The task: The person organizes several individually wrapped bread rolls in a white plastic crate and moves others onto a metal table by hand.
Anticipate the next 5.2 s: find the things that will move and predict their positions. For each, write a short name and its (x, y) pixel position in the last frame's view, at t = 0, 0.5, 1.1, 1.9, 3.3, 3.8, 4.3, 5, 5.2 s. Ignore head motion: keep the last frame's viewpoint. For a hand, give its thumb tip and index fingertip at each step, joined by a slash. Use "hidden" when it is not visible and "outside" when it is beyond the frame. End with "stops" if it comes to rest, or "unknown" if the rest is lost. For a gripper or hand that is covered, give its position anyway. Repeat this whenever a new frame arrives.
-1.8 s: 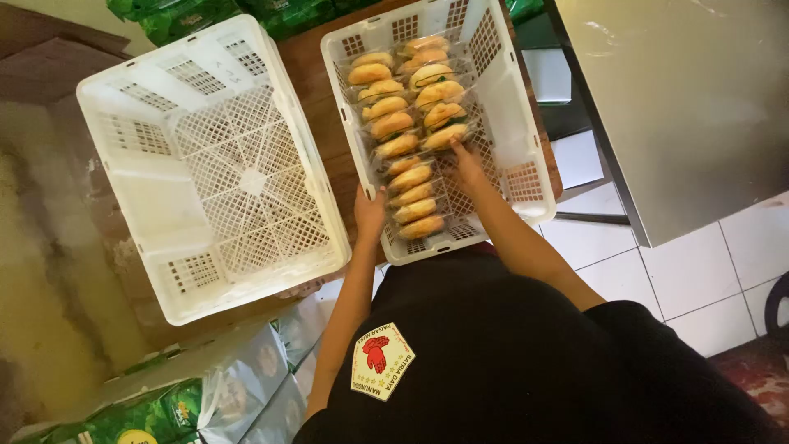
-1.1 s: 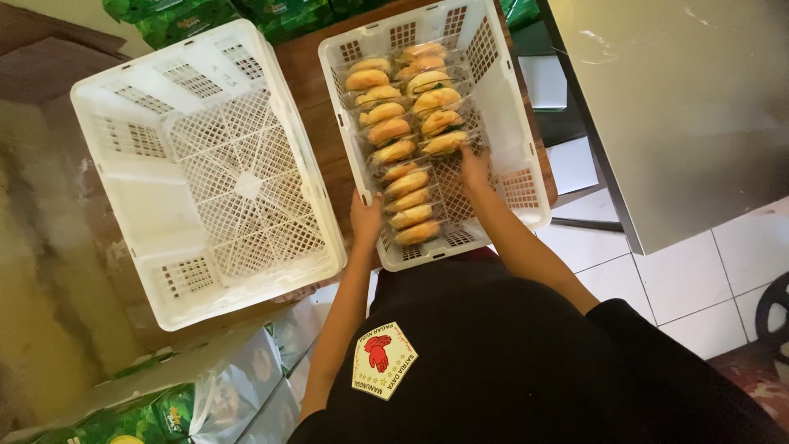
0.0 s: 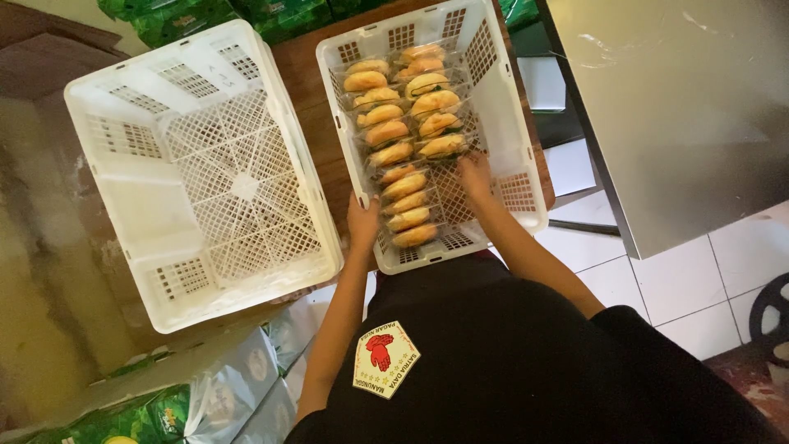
wrapped bread roll: hidden (750, 46) (750, 46) (755, 49) (525, 128) (459, 155) (455, 156) (451, 162) (451, 162)
left hand: (375, 196)/(366, 187) (376, 194)/(368, 186) (378, 193)/(369, 184) (389, 186)/(373, 187) (394, 185)/(379, 182) (384, 194)/(372, 192) (381, 194)/(370, 191) stops
right hand: (460, 158)/(469, 150) (435, 173)/(430, 177) (485, 152)/(471, 151) (700, 98)/(732, 81) (541, 106)/(531, 106) (476, 145)/(471, 143) (476, 147)/(480, 129) (477, 173)/(471, 174) (456, 179)/(449, 182)

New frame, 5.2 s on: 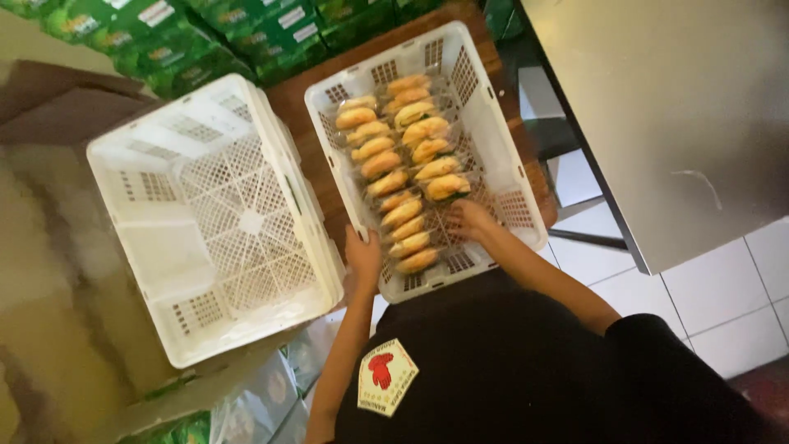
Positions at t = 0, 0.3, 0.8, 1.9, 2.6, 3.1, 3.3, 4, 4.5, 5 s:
right hand: (454, 202)/(448, 204) (442, 188)/(437, 189) (444, 203)/(438, 202) (508, 195)/(503, 188) (512, 198)/(500, 186) (507, 185)/(501, 179) (509, 177)/(501, 181) (506, 168)/(495, 162) (421, 249)/(409, 230) (412, 236)/(412, 232)

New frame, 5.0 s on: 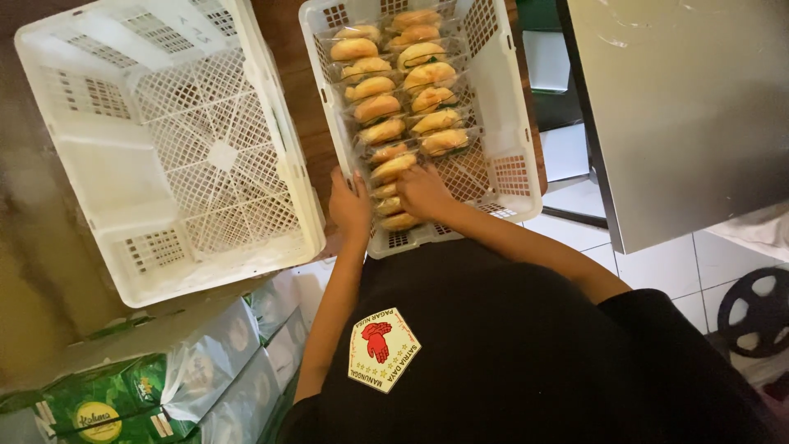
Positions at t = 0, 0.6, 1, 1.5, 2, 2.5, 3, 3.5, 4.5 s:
right hand: (402, 196)/(403, 192) (397, 173)/(391, 160) (390, 153)/(380, 126) (375, 112)/(368, 91) (362, 68)/(360, 49) (375, 71)/(366, 36) (517, 126)/(523, 88) (516, 145)/(519, 112) (444, 147)/(435, 120)

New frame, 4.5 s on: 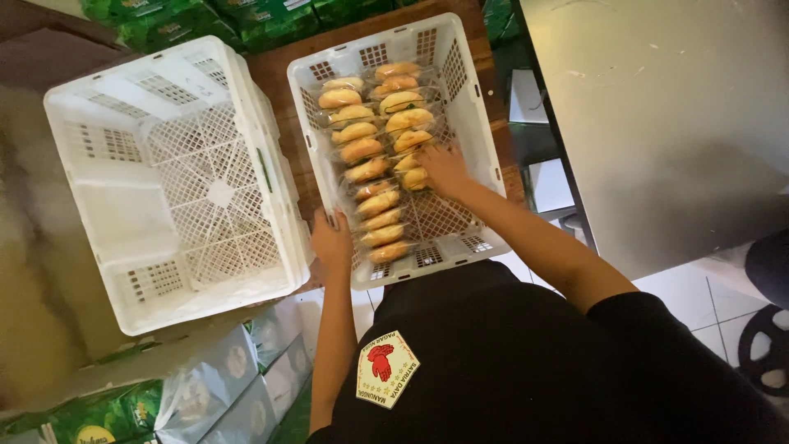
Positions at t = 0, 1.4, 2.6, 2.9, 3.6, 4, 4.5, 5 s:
wrapped bread roll: hidden (647, 144) (647, 123) (587, 119) (445, 196) (431, 191) (429, 191) (421, 191)
right hand: (425, 179)/(415, 154) (475, 95)/(481, 87) (663, 135)/(659, 133) (620, 119)/(606, 117) (457, 181)/(455, 183) (456, 175)/(449, 176) (456, 168)/(449, 167) (444, 170)/(432, 172)

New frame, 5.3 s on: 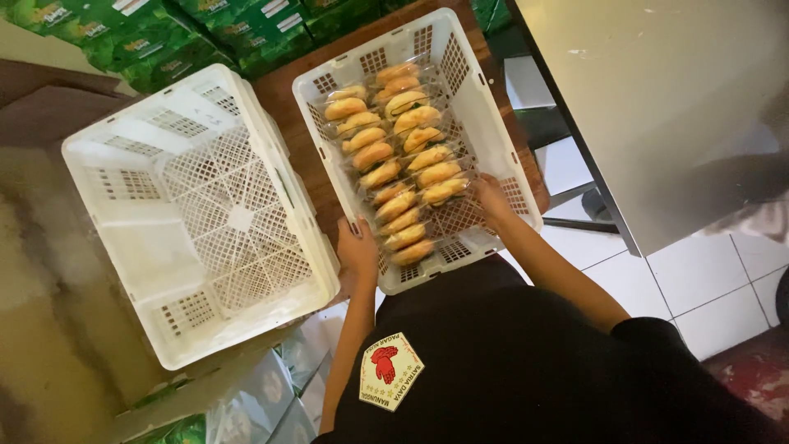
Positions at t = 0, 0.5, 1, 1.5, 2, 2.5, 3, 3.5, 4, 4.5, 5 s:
left hand: (361, 216)/(353, 219) (361, 216)/(354, 221) (363, 215)/(356, 220) (363, 212)/(355, 219) (365, 211)/(359, 217) (374, 209)/(366, 213) (380, 212)/(371, 215) (376, 215)/(368, 219) (370, 214)/(363, 222) stops
right hand: (473, 183)/(477, 174) (450, 216)/(458, 200) (472, 196)/(472, 195) (475, 208)/(479, 204) (485, 196)/(485, 184) (568, 186)/(562, 179) (542, 120)/(537, 115) (469, 201)/(440, 171) (452, 226)/(454, 222) (437, 214)/(440, 207) (439, 212)/(445, 209)

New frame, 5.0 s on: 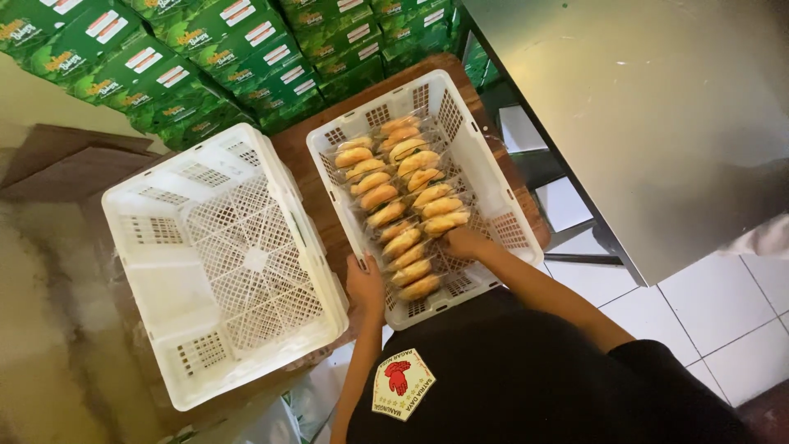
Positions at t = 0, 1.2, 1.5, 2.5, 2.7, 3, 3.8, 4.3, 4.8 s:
left hand: (368, 253)/(363, 259) (450, 125)/(442, 104) (423, 126)/(421, 110) (449, 155)/(442, 141) (459, 180)/(454, 160) (461, 183)/(456, 159) (475, 224)/(473, 189) (444, 243)/(418, 226) (450, 244)/(424, 236)
right hand: (440, 249)/(446, 246) (516, 196)/(527, 189) (521, 191)/(530, 185) (518, 190)/(526, 182) (518, 189)/(526, 182) (516, 189)/(523, 182) (530, 179)/(521, 181) (682, 150)/(666, 149) (716, 137)/(703, 132)

